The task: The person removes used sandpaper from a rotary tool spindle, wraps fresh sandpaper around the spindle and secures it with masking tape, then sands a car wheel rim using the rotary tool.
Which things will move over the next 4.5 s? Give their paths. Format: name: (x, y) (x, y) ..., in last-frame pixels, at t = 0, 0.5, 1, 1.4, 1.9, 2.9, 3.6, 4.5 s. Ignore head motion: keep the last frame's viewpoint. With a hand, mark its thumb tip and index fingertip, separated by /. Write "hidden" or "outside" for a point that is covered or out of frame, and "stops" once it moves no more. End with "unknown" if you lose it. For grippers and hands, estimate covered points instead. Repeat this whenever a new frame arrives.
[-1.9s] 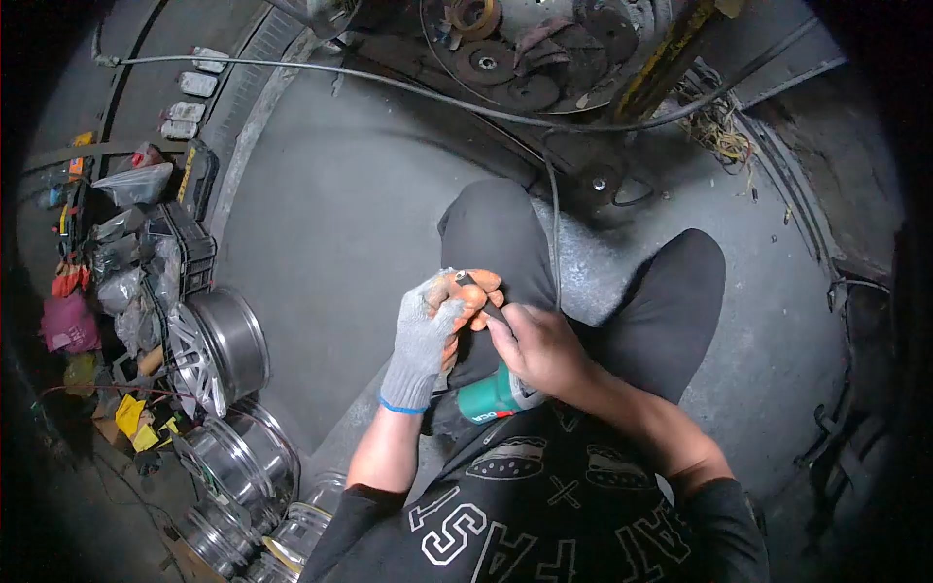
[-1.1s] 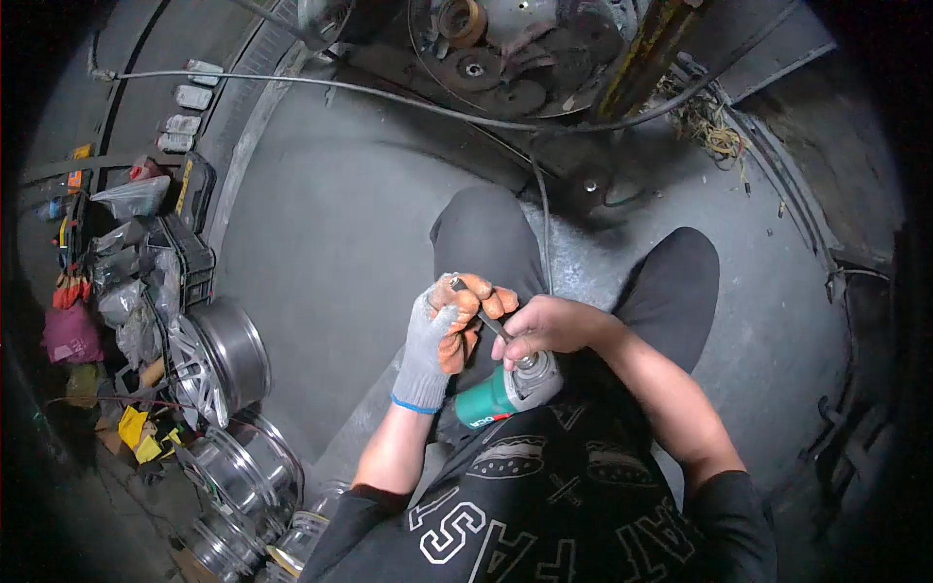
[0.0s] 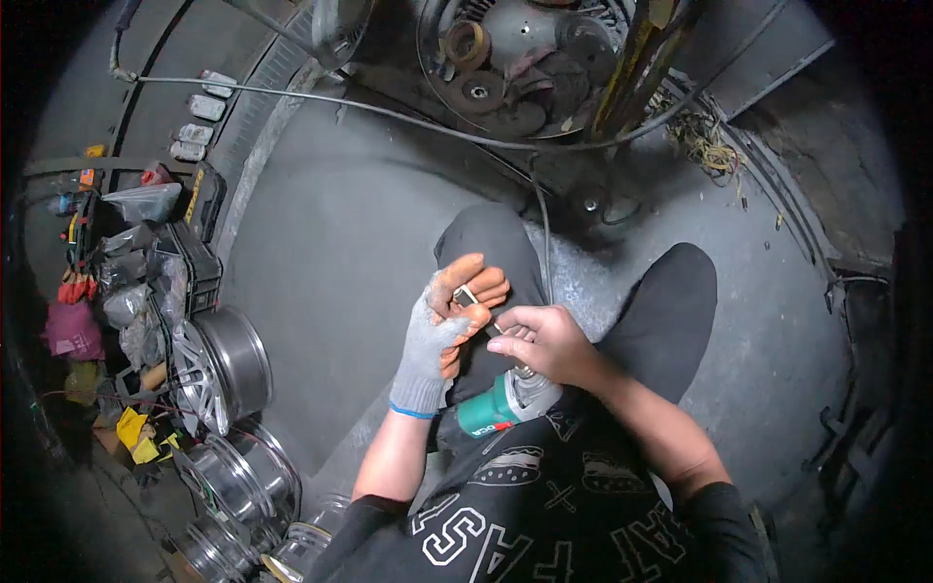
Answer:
dark sandpaper piece: (468, 300) (456, 299) (491, 246) (558, 202) (597, 84) (600, 64) (611, 65) (470, 246)
left hand: (484, 302)/(482, 269) (465, 306)/(448, 312) (475, 259)/(475, 237) (540, 210)/(530, 202) (578, 99)/(567, 85) (570, 56)/(565, 32) (578, 75)/(573, 47) (450, 241)/(430, 208)
right hand: (493, 352)/(498, 332) (486, 321)/(467, 303) (506, 274)/(503, 244) (587, 215)/(584, 190) (623, 90)/(647, 59) (661, 84)/(633, 40) (682, 65)/(607, 24) (509, 261)/(504, 242)

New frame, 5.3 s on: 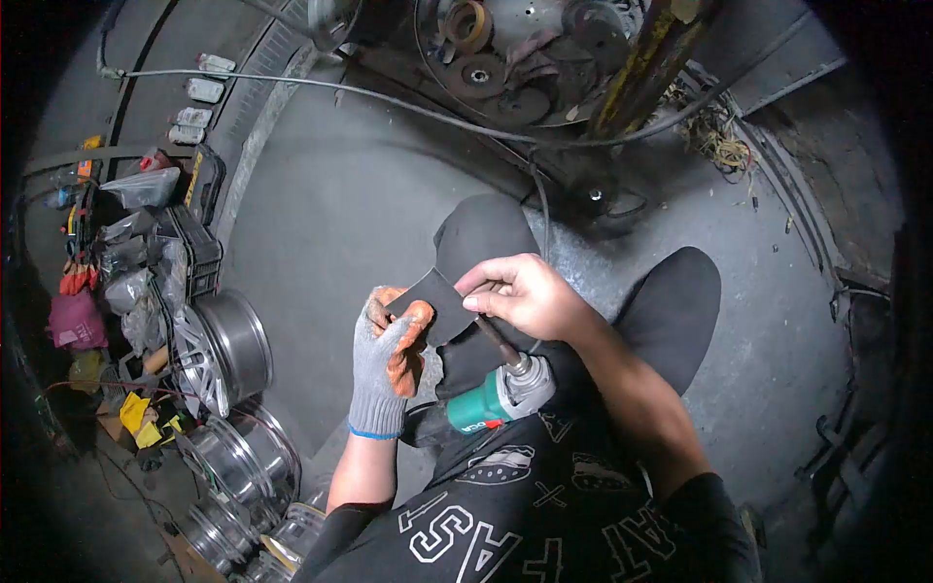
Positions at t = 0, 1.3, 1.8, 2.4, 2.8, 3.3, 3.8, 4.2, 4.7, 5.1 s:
dark sandpaper piece: (433, 306) (446, 318) (445, 317) (448, 317) (444, 315) (446, 313) (452, 312) stops
left hand: (418, 315)/(404, 296) (465, 344)/(464, 327) (462, 341)/(461, 327) (467, 341)/(462, 323) (457, 345)/(452, 325) (460, 338)/(455, 319) (474, 334)/(472, 317) (465, 332)/(469, 311) (473, 326)/(461, 319) (463, 335)/(447, 334)
right hand: (469, 303)/(459, 294) (483, 329)/(479, 323) (485, 324)/(476, 326) (487, 322)/(480, 325) (493, 344)/(488, 314) (490, 355)/(485, 317) (500, 339)/(482, 313) (490, 344)/(494, 330) (497, 349)/(488, 337) (497, 346)/(498, 330)

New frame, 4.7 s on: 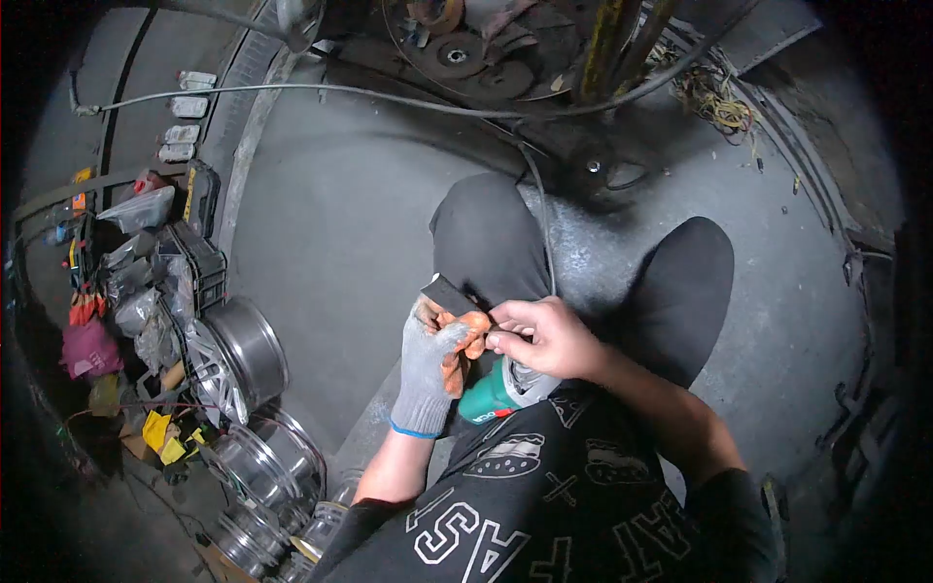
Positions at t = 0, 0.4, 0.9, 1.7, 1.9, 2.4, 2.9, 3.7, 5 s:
dark sandpaper piece: (449, 297) (447, 301) (453, 300) (455, 302) (463, 300) (457, 289) stops
left hand: (469, 317)/(457, 311) (460, 327)/(444, 327) (467, 323)/(453, 325) (460, 332)/(452, 334) (468, 328)/(461, 327) (469, 316)/(460, 310) (467, 312)/(442, 297) (469, 306)/(473, 286) (470, 296)/(474, 271)
right hand: (497, 339)/(488, 326) (497, 336)/(497, 318) (489, 324)/(485, 319) (493, 324)/(490, 324) (497, 327)/(487, 325) (492, 313)/(490, 316) (489, 314)/(490, 311) (499, 316)/(502, 336) (498, 345)/(509, 334)

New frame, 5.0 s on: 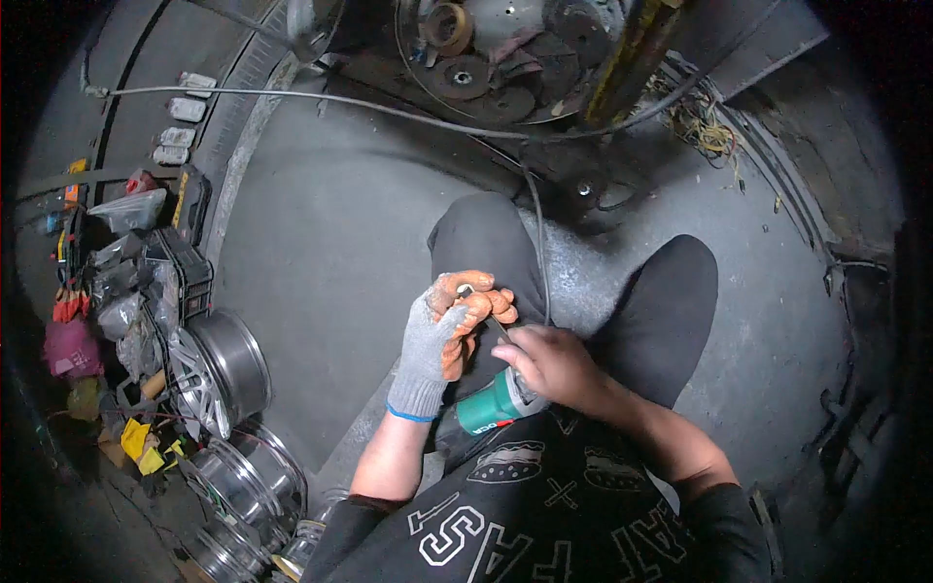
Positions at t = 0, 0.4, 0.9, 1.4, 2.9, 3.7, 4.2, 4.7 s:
dark sandpaper piece: (469, 297) (463, 290) (466, 281) (469, 291) (476, 292) (482, 281) (474, 290) (475, 291)
left hand: (479, 303)/(480, 280) (467, 302)/(473, 282) (464, 290)/(473, 265) (489, 305)/(488, 288) (491, 303)/(483, 285) (491, 302)/(480, 318) (491, 306)/(498, 302) (496, 315)/(498, 303)
right hand: (500, 354)/(510, 344) (502, 350)/(495, 356) (499, 338)/(495, 345) (498, 341)/(500, 316) (507, 337)/(503, 338) (505, 329)/(518, 333) (510, 342)/(511, 346) (506, 356)/(514, 347)

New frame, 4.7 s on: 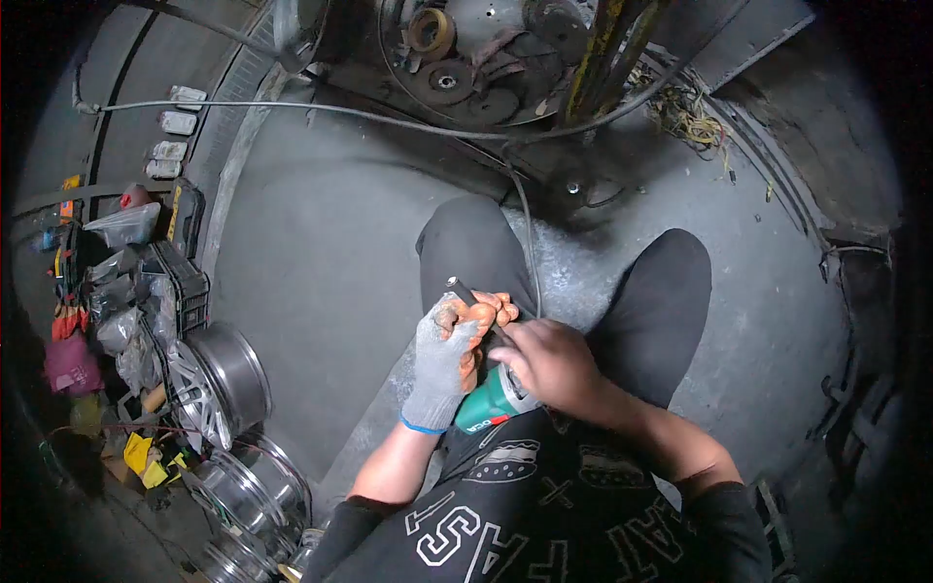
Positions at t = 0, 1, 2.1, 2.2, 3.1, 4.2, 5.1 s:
dark sandpaper piece: (464, 293) (459, 292) (449, 293) (448, 292) (442, 333) (465, 316) (467, 322)
green rotary tool: (497, 396) (491, 398) (491, 392) (490, 391) (479, 404) (497, 395) (504, 396)
masking tape roll: (429, 34) (429, 34) (429, 34) (429, 34) (421, 30) (488, 277) (477, 287)
left hand: (485, 316)/(487, 304) (469, 313)/(474, 305) (462, 316)/(468, 300) (464, 315)/(470, 302) (458, 346)/(462, 339) (486, 337)/(482, 323) (490, 336)/(486, 320)
right hand: (497, 356)/(505, 347) (487, 331)/(496, 334) (499, 347)/(510, 341) (499, 348)/(511, 351) (441, 7)/(451, 9) (513, 276)/(502, 262) (502, 305)/(505, 302)

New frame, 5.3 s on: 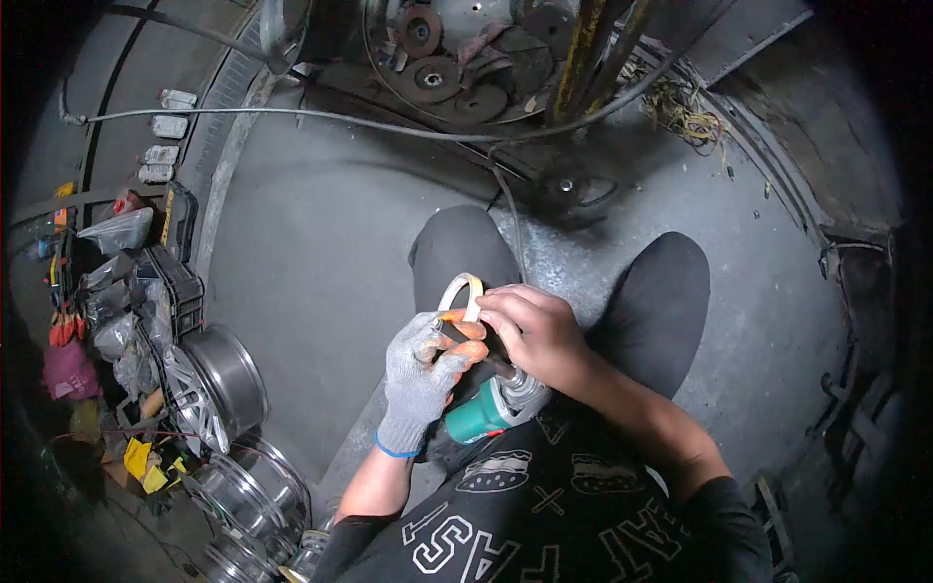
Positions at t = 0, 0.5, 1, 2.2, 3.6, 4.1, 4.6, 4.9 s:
dark sandpaper piece: (452, 332) (451, 332) (447, 327) (440, 323) (449, 328) (442, 322) (431, 335) hidden
masking tape roll: (461, 300) (458, 302) (462, 300) (442, 352) (449, 362) (438, 360) (482, 300) (506, 298)
left hand: (475, 350)/(470, 329) (466, 353)/(461, 331) (457, 350)/(457, 317) (448, 373)/(422, 330) (470, 371)/(445, 303) (332, 340)/(397, 266) (452, 197)/(500, 213) (485, 343)/(491, 245)
right hand: (490, 312)/(492, 308) (484, 312)/(490, 307) (480, 361)/(479, 356) (468, 351)/(478, 355) (476, 352)/(468, 341) (477, 354)/(469, 339) (465, 360)/(455, 348) (464, 355)/(464, 340)

